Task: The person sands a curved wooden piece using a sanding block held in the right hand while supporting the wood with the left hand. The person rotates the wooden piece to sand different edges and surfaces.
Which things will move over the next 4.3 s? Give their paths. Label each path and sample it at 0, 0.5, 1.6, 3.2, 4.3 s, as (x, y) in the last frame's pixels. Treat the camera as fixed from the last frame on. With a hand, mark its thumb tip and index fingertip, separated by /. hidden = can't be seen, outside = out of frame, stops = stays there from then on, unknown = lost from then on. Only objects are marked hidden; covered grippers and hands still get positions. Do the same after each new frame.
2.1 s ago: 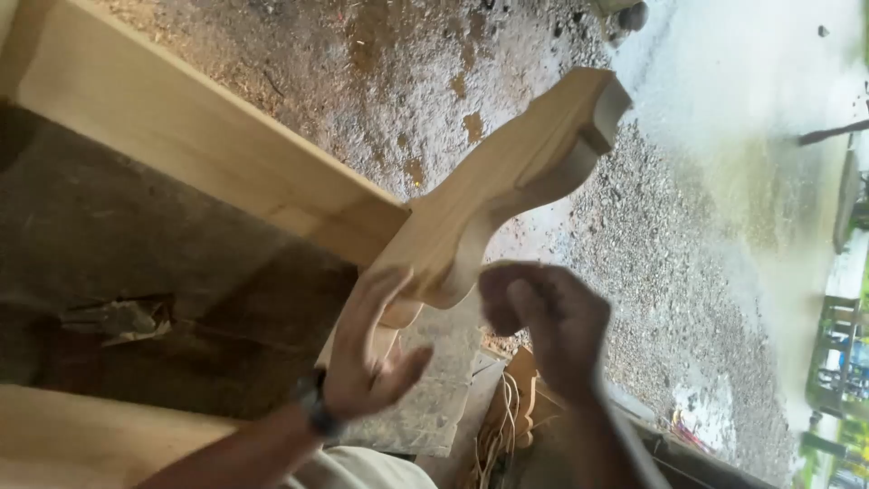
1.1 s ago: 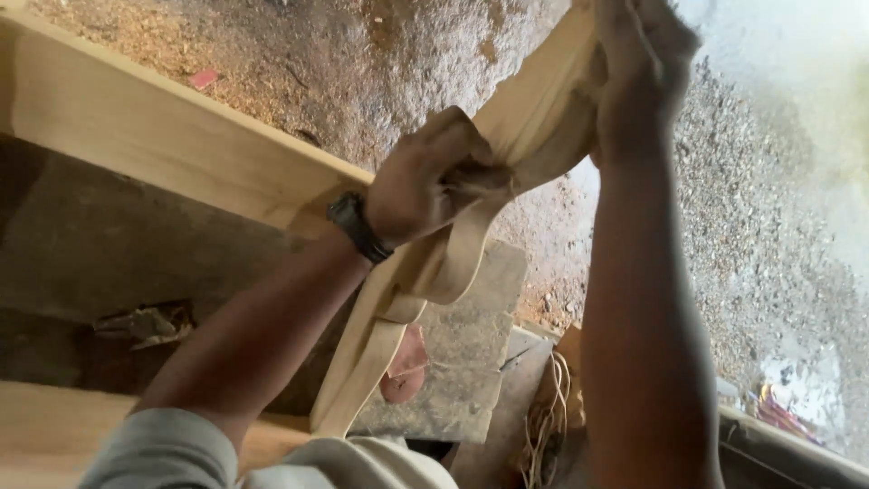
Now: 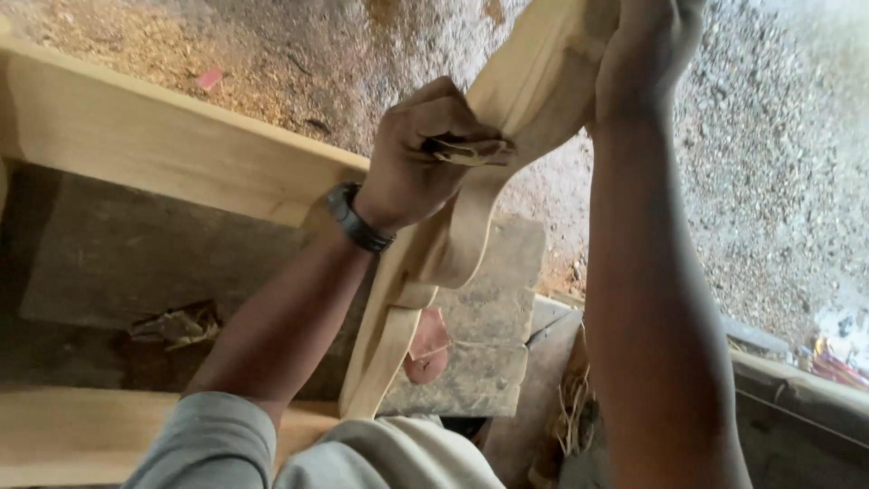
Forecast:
folded piece of sandpaper: (470, 151) (455, 162) (461, 163) (431, 196) (449, 162)
left hand: (508, 153)/(491, 147) (487, 151)/(462, 163) (497, 153)/(465, 150) (469, 199)/(438, 203) (488, 168)/(452, 162)
right hand: outside/(607, 27) outside/(623, 24) outside/(618, 10) outside/(630, 31) outside/(601, 6)

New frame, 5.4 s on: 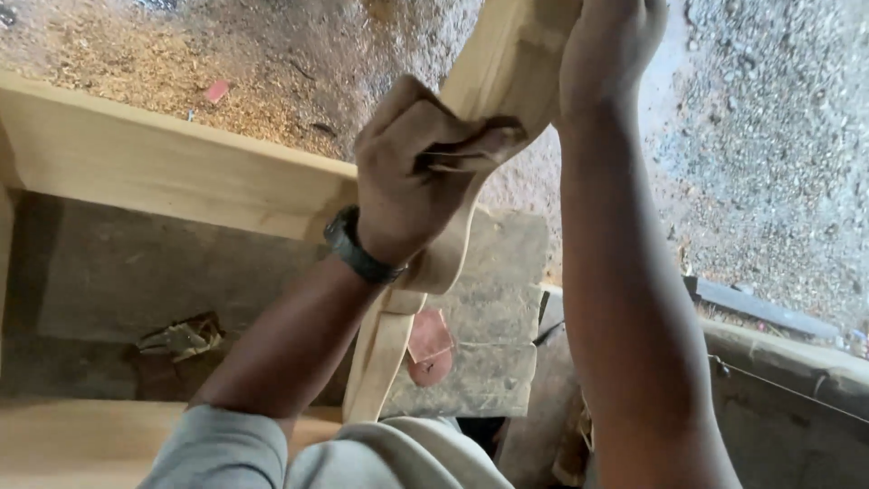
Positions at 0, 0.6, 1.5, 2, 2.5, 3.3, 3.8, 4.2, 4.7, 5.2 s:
folded piece of sandpaper: (468, 152) (432, 166) (474, 53) hidden hidden (535, 278) (470, 215) (475, 223) (471, 211) (469, 204)
left hand: (505, 145)/(458, 152) (483, 160)/(430, 164) (528, 44)/(462, 92) (422, 393)/(436, 388) (496, 296)/(483, 208) (361, 409)/(351, 359) (335, 414)/(331, 404) (332, 417)/(329, 419) (331, 417)/(326, 432) (330, 420)/(323, 438)
right hand: outside outside outside (486, 372)/(444, 356) unknown

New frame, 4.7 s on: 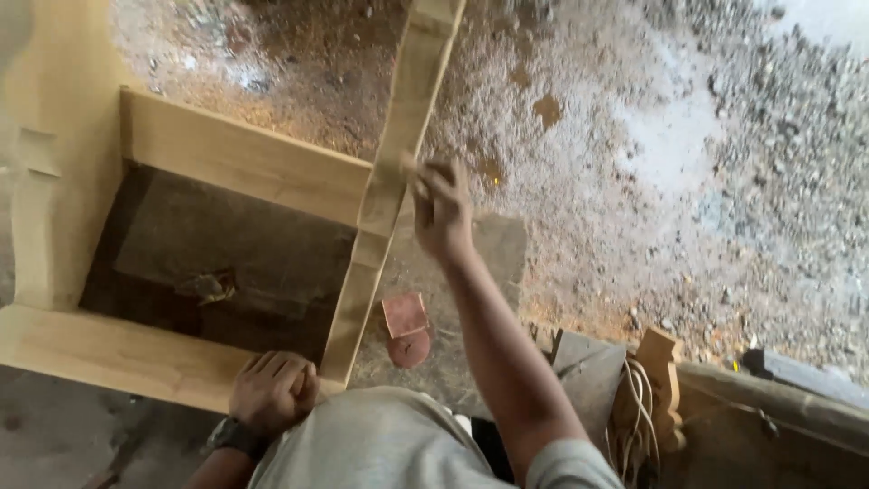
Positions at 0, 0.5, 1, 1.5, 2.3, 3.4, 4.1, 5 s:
folded piece of sandpaper: (421, 178) (416, 169) (419, 196) (424, 176) (416, 200) (479, 180) (473, 238) (417, 151)
left hand: (307, 370)/(302, 385) (307, 374)/(300, 391) (308, 369)/(301, 386) (307, 371)/(296, 393) (308, 371)/(298, 390) (313, 361)/(304, 341) (436, 121)/(393, 22) (390, 260)/(360, 213)
right hand: (417, 180)/(407, 168) (412, 173)/(409, 159) (415, 192)/(404, 186) (414, 174)/(406, 173) (413, 189)/(410, 207) (482, 177)/(476, 201) (463, 243)/(460, 223) (416, 133)/(412, 120)

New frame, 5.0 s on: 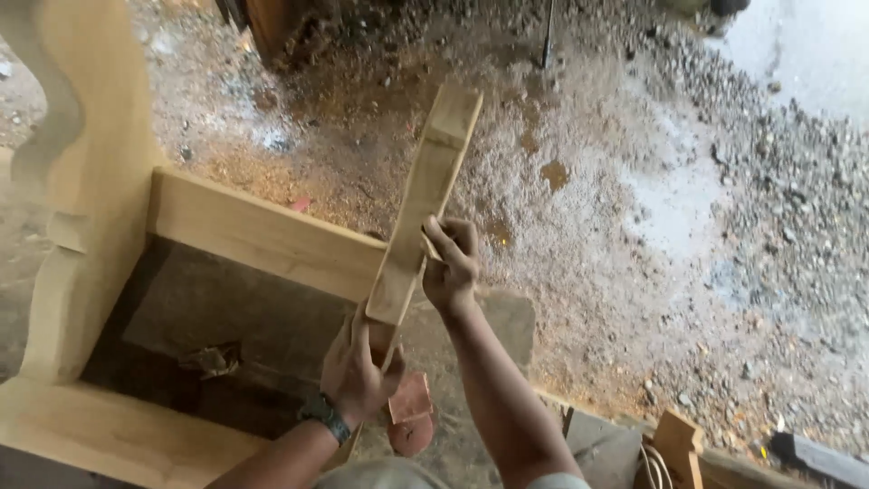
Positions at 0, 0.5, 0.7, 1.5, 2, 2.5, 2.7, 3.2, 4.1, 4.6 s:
folded piece of sandpaper: (430, 243) (439, 219) (431, 240) (433, 247) (441, 234) (467, 161) (445, 232) stops
right hand: (430, 226)/(427, 215) (432, 207)/(433, 201) (438, 218)/(435, 222) (428, 218)/(442, 229) (432, 217)/(434, 212) (470, 177)/(458, 180) (449, 210)/(448, 200) (429, 216)/(432, 212) (427, 209)/(433, 198) (424, 214)/(431, 211)

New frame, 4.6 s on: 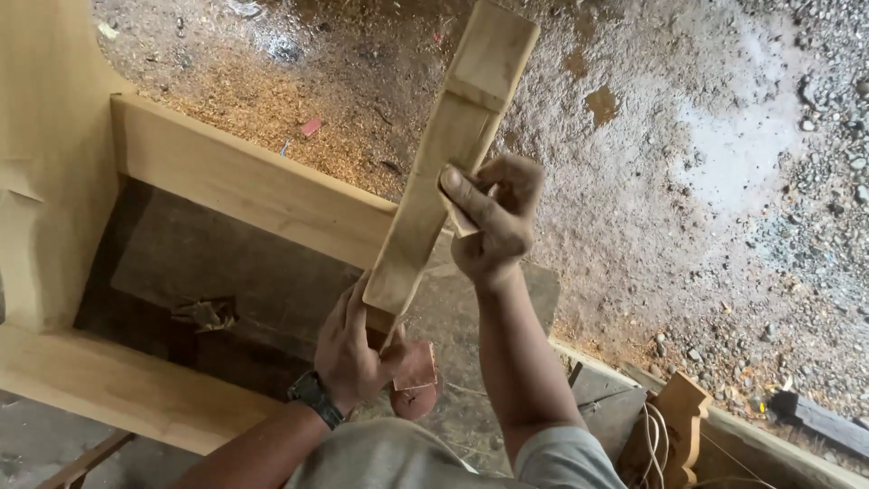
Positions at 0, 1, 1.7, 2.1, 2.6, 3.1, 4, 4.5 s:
folded piece of sandpaper: (459, 212) (512, 162) (516, 136) (506, 155) (473, 211) (455, 187) (454, 211) (444, 222)
right hand: (439, 188)/(449, 187) (491, 159)/(480, 155) (506, 144)/(489, 143) (496, 155)/(487, 148) (475, 188)/(472, 174) (448, 174)/(444, 163) (444, 192)/(442, 184) (441, 207)/(440, 194)

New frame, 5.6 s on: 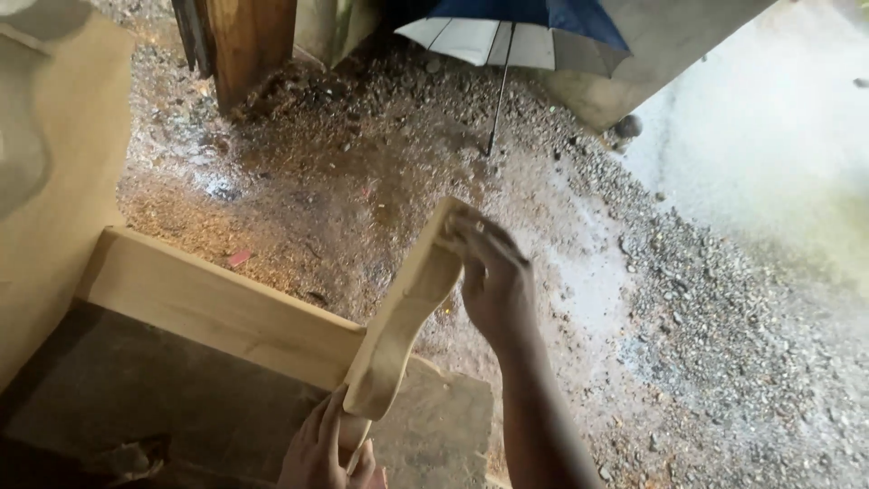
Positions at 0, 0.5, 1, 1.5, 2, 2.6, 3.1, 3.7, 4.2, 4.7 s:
folded piece of sandpaper: (492, 239) (485, 220) (485, 234) (479, 216) (475, 237) (475, 214) (456, 229) (452, 209) (451, 215) (450, 200)
right hand: (472, 236)/(459, 218) (486, 225)/(478, 208) (481, 237)/(465, 220) (479, 222)/(475, 209) (477, 231)/(469, 219) (476, 215)/(464, 198) (456, 230)/(448, 211) (443, 219)/(432, 210) (444, 213)/(437, 211) (452, 205)/(440, 194)

